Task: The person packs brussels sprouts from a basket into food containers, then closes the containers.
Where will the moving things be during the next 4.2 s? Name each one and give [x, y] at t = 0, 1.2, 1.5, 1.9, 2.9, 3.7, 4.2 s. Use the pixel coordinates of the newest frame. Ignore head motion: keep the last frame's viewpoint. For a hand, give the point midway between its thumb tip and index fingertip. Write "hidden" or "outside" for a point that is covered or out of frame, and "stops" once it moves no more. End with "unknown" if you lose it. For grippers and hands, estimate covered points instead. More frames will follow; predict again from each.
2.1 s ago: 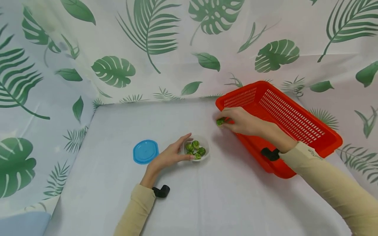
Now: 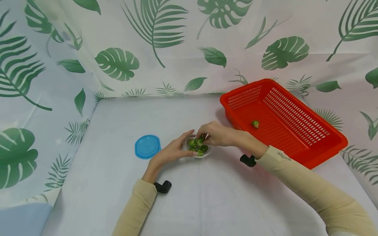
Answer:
right hand: [206, 142] [204, 147] [204, 146] [203, 147] [203, 148] [204, 141] [215, 131]

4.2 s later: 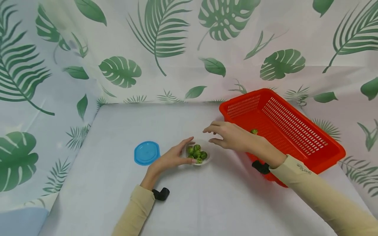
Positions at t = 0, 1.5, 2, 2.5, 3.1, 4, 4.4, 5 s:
green brussels sprout: [254, 132] hidden [255, 131] [255, 131] [252, 128] [250, 123] [249, 123] [243, 124]
right hand: [214, 138] [250, 129] [256, 133] [256, 131] [255, 129] [253, 125] [252, 126] [246, 127]

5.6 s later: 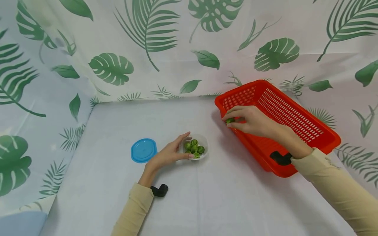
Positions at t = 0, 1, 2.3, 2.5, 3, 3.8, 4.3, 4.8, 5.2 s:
green brussels sprout: [230, 121] [210, 135] [199, 148] [200, 148] [199, 150] [197, 150] stops
right hand: [232, 124] [214, 138] [204, 152] [204, 152] [205, 153] [205, 155] [203, 146] [216, 123] [227, 112]

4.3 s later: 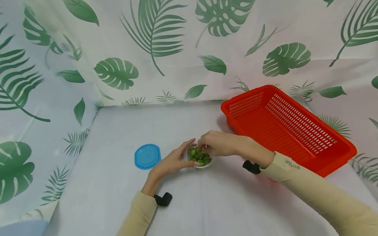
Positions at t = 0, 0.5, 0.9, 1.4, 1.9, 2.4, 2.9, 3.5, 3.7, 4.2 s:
right hand: [209, 154] [222, 130] [234, 119] [243, 117] [240, 118] [239, 119] [241, 119] [242, 115] [245, 114] [241, 114]

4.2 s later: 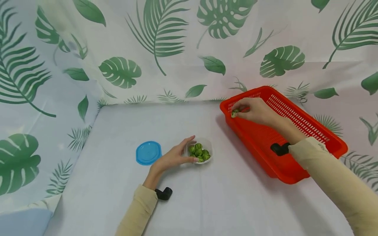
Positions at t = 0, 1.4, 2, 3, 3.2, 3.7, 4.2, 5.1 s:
green brussels sprout: [235, 113] [211, 132] [205, 142] hidden hidden hidden hidden hidden
right hand: [239, 113] [217, 134] [210, 147] stops

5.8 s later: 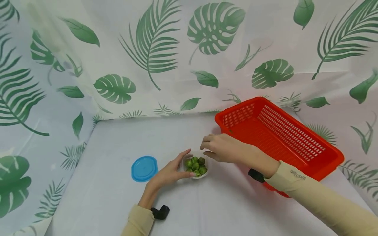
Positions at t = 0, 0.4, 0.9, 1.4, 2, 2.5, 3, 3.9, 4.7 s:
right hand: [210, 153] [219, 142] [230, 134] [238, 132] [242, 140] [244, 143] [244, 145] [244, 138] [245, 136]

